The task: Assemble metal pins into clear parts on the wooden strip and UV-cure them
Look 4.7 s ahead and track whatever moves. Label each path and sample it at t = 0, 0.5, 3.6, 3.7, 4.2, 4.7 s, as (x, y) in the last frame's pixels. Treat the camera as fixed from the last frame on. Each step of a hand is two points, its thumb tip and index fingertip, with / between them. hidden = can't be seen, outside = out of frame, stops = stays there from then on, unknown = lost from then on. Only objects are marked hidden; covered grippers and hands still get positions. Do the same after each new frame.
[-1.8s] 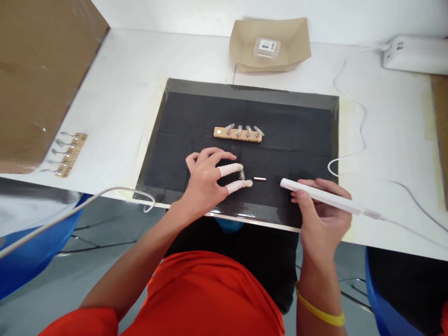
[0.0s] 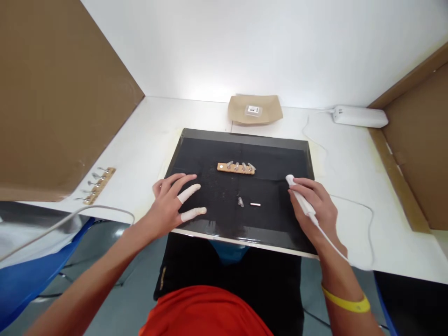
white UV lamp wand: (300, 196) (281, 184) (286, 186) (286, 186) (288, 186) (316, 183)
white power cable: (370, 233) (320, 226) (315, 228) (315, 228) (315, 228) (336, 228)
left hand: (201, 205)/(200, 187) (178, 189)/(178, 174) (218, 191)/(216, 177) (218, 195)/(218, 182) (238, 211)/(233, 196) (242, 205)/(237, 197)
right hand: (293, 195)/(287, 187) (289, 185)/(272, 178) unknown

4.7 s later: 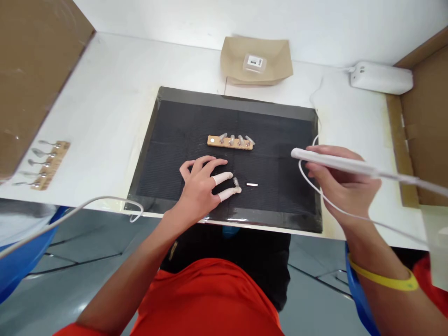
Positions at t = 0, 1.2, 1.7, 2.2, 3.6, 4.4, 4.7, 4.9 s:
white UV lamp wand: (333, 162) (317, 173) (311, 172) (303, 171) (282, 177) (280, 178) stops
white power cable: (343, 212) (287, 178) (284, 178) (344, 246) (357, 219) (351, 212) stops
right hand: (306, 165)/(313, 153) (297, 178)/(301, 165) (291, 168)/(298, 154) (281, 168)/(287, 153) (261, 181)/(263, 173) (258, 185)/(260, 177) stops

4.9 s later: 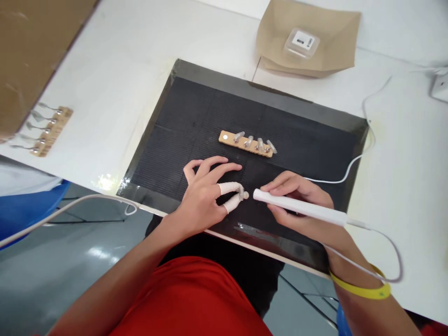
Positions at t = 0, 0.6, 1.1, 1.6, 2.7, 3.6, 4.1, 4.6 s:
white UV lamp wand: (300, 206) (310, 204) (300, 201) (312, 196) stops
small clear plastic part: (242, 192) (242, 192) (240, 191) (239, 195) (219, 152) stops
white power cable: (396, 279) (420, 274) (411, 287) (417, 290) (413, 291) (409, 288) (415, 291) (413, 290)
left hand: (239, 190)/(241, 192) (242, 190)/(240, 191) (239, 189)/(239, 188) (236, 196)/(237, 190) (221, 154)/(219, 153) (229, 167)/(230, 135) (235, 153)/(236, 138) (233, 153)/(234, 138)
right hand: (266, 203)/(273, 199) (272, 204)/(278, 198) (273, 198)/(277, 194) (280, 189)/(286, 186) (280, 188)/(285, 184) stops

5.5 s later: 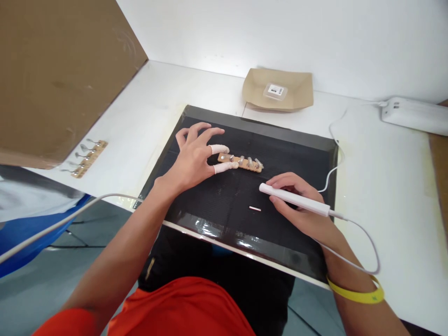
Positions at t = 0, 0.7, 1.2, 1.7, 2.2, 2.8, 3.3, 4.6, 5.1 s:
small clear plastic part: (230, 157) (228, 153) (216, 142) (208, 147) (209, 154) (211, 152) (206, 163) (199, 177) (198, 177)
left hand: (231, 161)/(227, 153) (229, 156)/(226, 156) (216, 141)/(216, 147) (205, 150)/(209, 154) (205, 157)/(201, 158) (215, 153)/(209, 152) (204, 164)/(202, 163) (203, 185)/(203, 171) (201, 183)/(199, 174)

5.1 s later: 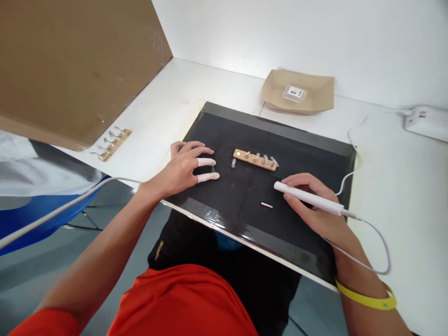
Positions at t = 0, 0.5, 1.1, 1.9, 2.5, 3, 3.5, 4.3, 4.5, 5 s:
small clear plastic part: (214, 169) (209, 173) (211, 175) (247, 152) stops
left hand: (216, 175)/(214, 166) (211, 186)/(205, 166) (215, 176)/(207, 174) (242, 157)/(248, 153) (243, 158)/(249, 153) (243, 158)/(254, 143) (249, 159)/(251, 151) (252, 148)/(250, 145) (253, 147)/(249, 147) (248, 139)/(247, 138)

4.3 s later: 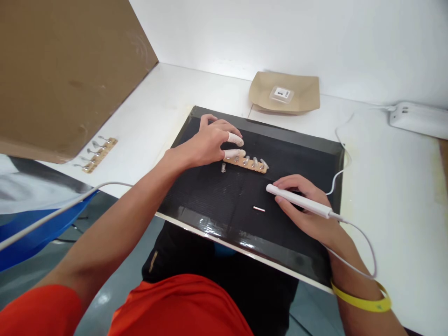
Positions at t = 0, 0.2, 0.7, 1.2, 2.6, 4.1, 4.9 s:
white UV lamp wand: (298, 201) (298, 201) (301, 200) (316, 189) (312, 238) (332, 246) (288, 218)
white power cable: (372, 277) (373, 277) (378, 278) (392, 262) outside (367, 301) (334, 254)
left hand: (241, 152)/(240, 149) (242, 151)/(238, 151) (235, 143)/(236, 143) (213, 181)/(211, 162) (289, 277)/(299, 187) (359, 327)/(316, 257) (317, 293)/(332, 208)
right hand: (276, 195)/(277, 189) (276, 194)/(277, 188) (277, 194)/(279, 187) (288, 186)/(308, 172) (283, 224)/(286, 217) (324, 231)/(350, 192) (322, 247)/(330, 263)

